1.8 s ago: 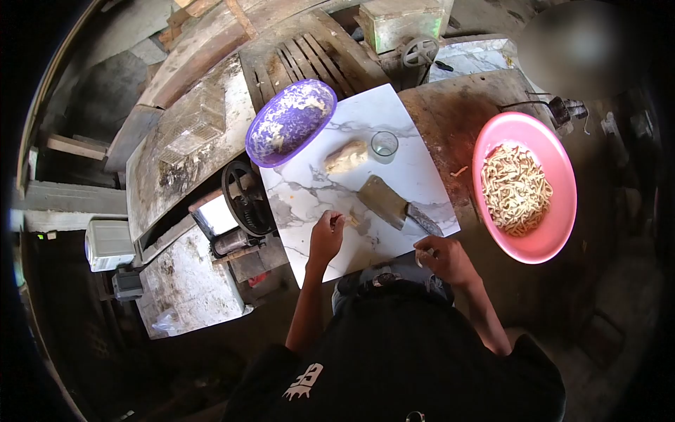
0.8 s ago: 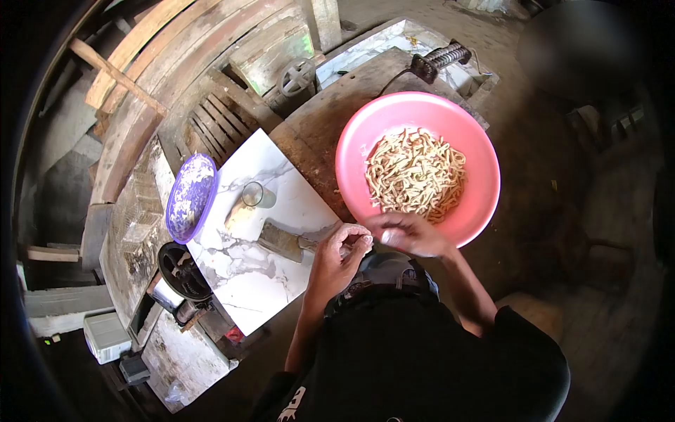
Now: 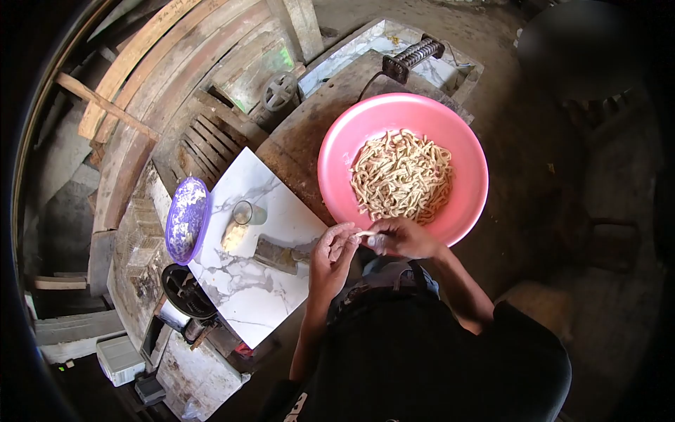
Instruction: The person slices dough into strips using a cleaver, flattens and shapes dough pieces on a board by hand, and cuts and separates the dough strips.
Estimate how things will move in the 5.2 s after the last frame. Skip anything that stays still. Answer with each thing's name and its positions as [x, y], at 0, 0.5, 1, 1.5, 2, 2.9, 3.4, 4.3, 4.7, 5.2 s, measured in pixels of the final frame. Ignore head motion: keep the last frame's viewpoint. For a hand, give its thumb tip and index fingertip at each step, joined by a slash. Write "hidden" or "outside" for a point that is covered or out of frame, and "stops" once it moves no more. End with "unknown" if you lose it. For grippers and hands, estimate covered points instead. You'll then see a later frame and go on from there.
steel cleaver: [281, 254] [281, 254] [281, 254] [276, 257] [274, 259] [268, 280] [242, 270] [219, 246] [225, 252] [267, 266]
left hand: [355, 240]/[353, 225] [289, 261]/[287, 256] [241, 255]/[218, 246] [241, 242]/[225, 235] [235, 252]/[218, 239] [233, 243]/[216, 229] [227, 258]/[218, 250] [221, 255]/[216, 249] [225, 260]/[220, 253] [222, 273]/[223, 266]
right hand: [375, 246]/[367, 241] [438, 183]/[443, 168] [305, 254]/[305, 238] [299, 273]/[299, 248] [299, 276]/[298, 253] [283, 298]/[290, 283] [256, 285]/[265, 280] [230, 257]/[239, 251] [237, 265]/[247, 258] [280, 279]/[296, 275]

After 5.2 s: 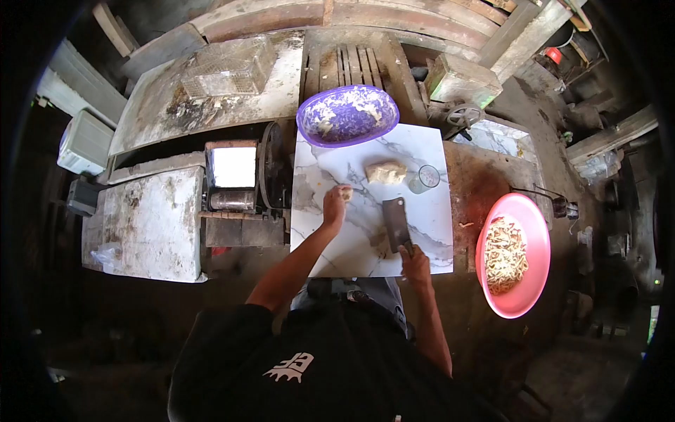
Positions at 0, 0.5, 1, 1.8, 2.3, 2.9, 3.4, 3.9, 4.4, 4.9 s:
steel cleaver: [398, 227] [419, 221] [424, 228] stops
small dough piece: [346, 193] [347, 233] [374, 266] [408, 263] hidden hidden hidden [400, 232] [380, 236] [370, 230]
left hand: [342, 189]/[346, 184] [347, 217]/[351, 238] [359, 250]/[376, 251] [396, 260]/[412, 251] [357, 215]/[362, 204] [387, 234]/[394, 210] [350, 222]/[360, 210] [392, 238]/[407, 215] [386, 240]/[380, 221] [364, 236]/[358, 226]
right hand: [400, 247]/[406, 253] [431, 237]/[439, 230] [438, 242]/[444, 231] [411, 247]/[403, 247] [390, 246]/[374, 237] [412, 203]/[403, 184] [400, 243]/[375, 218] [413, 197]/[398, 181] [395, 250]/[395, 231] [386, 236]/[379, 226]

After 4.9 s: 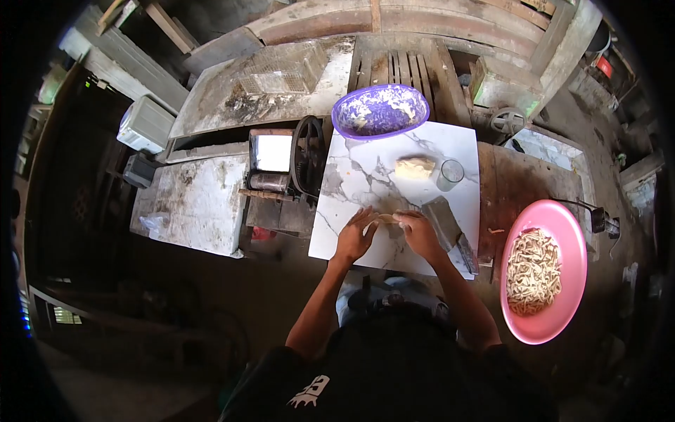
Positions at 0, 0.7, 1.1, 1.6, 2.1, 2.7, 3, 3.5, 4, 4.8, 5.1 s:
clear drinking glass: [449, 174] [449, 174] [449, 174] [449, 174] [449, 174] [450, 176] [451, 175] [446, 185] [425, 191] [414, 203] [414, 205]
left hand: [377, 223]/[374, 213] [386, 232]/[382, 207] [398, 238]/[392, 215] [398, 249]/[395, 225] [390, 238]/[384, 212] [411, 232]/[397, 203] [417, 234]/[403, 205] [419, 246]/[401, 221] [416, 243]/[396, 219] [396, 214]/[367, 199] [395, 219]/[376, 201]
right hand: [401, 226]/[395, 216] [391, 232]/[394, 210] [402, 236]/[402, 214] [392, 229]/[389, 209] [399, 235]/[390, 217] [444, 193]/[464, 178] [437, 183]/[457, 165] [437, 188]/[453, 175] [417, 200]/[430, 179] [406, 209]/[419, 188] [405, 209]/[420, 186]

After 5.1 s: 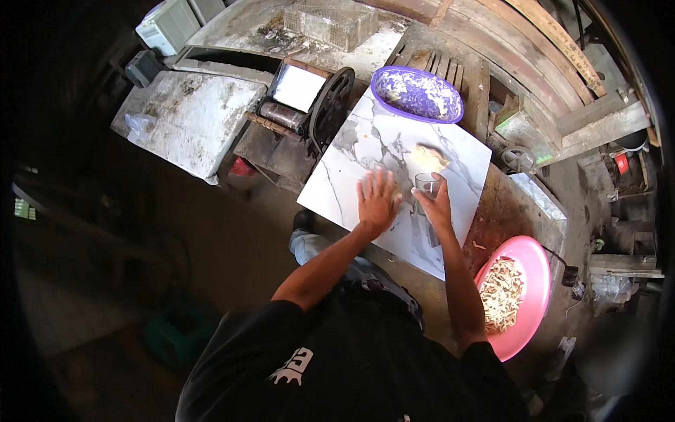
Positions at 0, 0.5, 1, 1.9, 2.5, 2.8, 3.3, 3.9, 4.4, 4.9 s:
clear drinking glass: [426, 190] [423, 183] [392, 179] [388, 163] [381, 168] [379, 163] [385, 158] [379, 202] [382, 171] [382, 162]
small dough piece: [392, 196] [386, 186] [380, 193] [384, 182] [377, 190] [380, 188] [388, 179] [380, 177] [372, 165] [386, 176]
left hand: [399, 197]/[387, 173] [402, 214]/[394, 188] [394, 233]/[386, 202] [392, 220]/[388, 192] [394, 226]/[381, 194] [396, 224]/[381, 193] [380, 210]/[375, 185] [366, 175]/[368, 167] [353, 166]/[353, 165] [387, 203]/[385, 181]
right hand: [415, 190]/[434, 176] [415, 175]/[430, 166] [377, 184]/[389, 170] [378, 159]/[388, 155] [378, 166]/[385, 163] [381, 153]/[385, 157] [385, 128]/[390, 136] [361, 215]/[381, 193] [372, 168]/[389, 151] [387, 130]/[393, 129]

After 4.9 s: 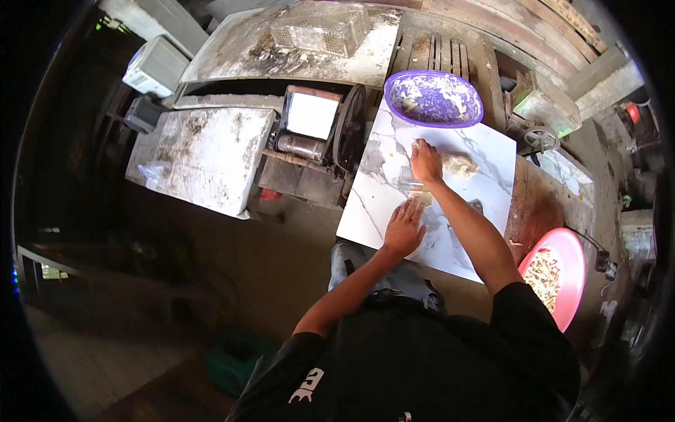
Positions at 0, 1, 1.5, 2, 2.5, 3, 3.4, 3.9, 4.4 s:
clear drinking glass: [412, 180] [415, 165] [477, 241] [476, 265] [478, 265] [469, 242] [413, 201] [409, 188] [409, 196]
left hand: [424, 224]/[419, 202] [413, 214]/[409, 202] [420, 200]/[409, 195] [418, 190]/[416, 193] [430, 189]/[432, 193] [433, 241]/[425, 211] [433, 245]/[419, 221] [433, 247]/[418, 221] [432, 252]/[421, 222]
right hand: [412, 145]/[417, 142] [407, 178]/[411, 149] [480, 226]/[490, 216] [478, 256]/[481, 247] [479, 258]/[483, 247] [477, 225]/[468, 222] [408, 195]/[413, 188] [402, 173]/[410, 174] [398, 183]/[404, 170]

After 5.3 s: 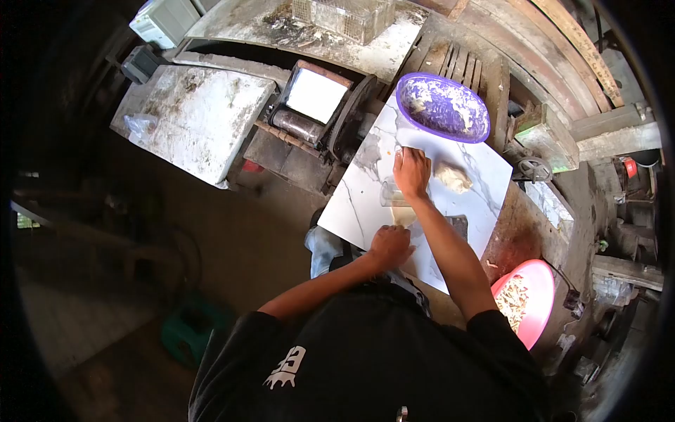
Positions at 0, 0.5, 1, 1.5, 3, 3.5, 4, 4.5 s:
clear drinking glass: [394, 192] [392, 197] [398, 174] [405, 243] [390, 199] [402, 232] [394, 192] [412, 221]
small dough piece: [403, 215] [392, 214] [395, 199] [390, 196] [390, 196] [397, 208] [396, 213] [401, 204]
left hand: [413, 255]/[403, 236] [404, 253]/[402, 221] [410, 251]/[406, 217] [376, 225]/[373, 211] [362, 184]/[364, 176] [381, 223]/[394, 204] [384, 252]/[387, 220] [384, 261]/[382, 242]
right hand: [399, 152]/[402, 153] [381, 194]/[387, 179] [393, 151]/[397, 149] [394, 249]/[402, 230] [387, 190]/[396, 173] [394, 235]/[408, 216] [392, 147]/[401, 140] [405, 219]/[412, 202]

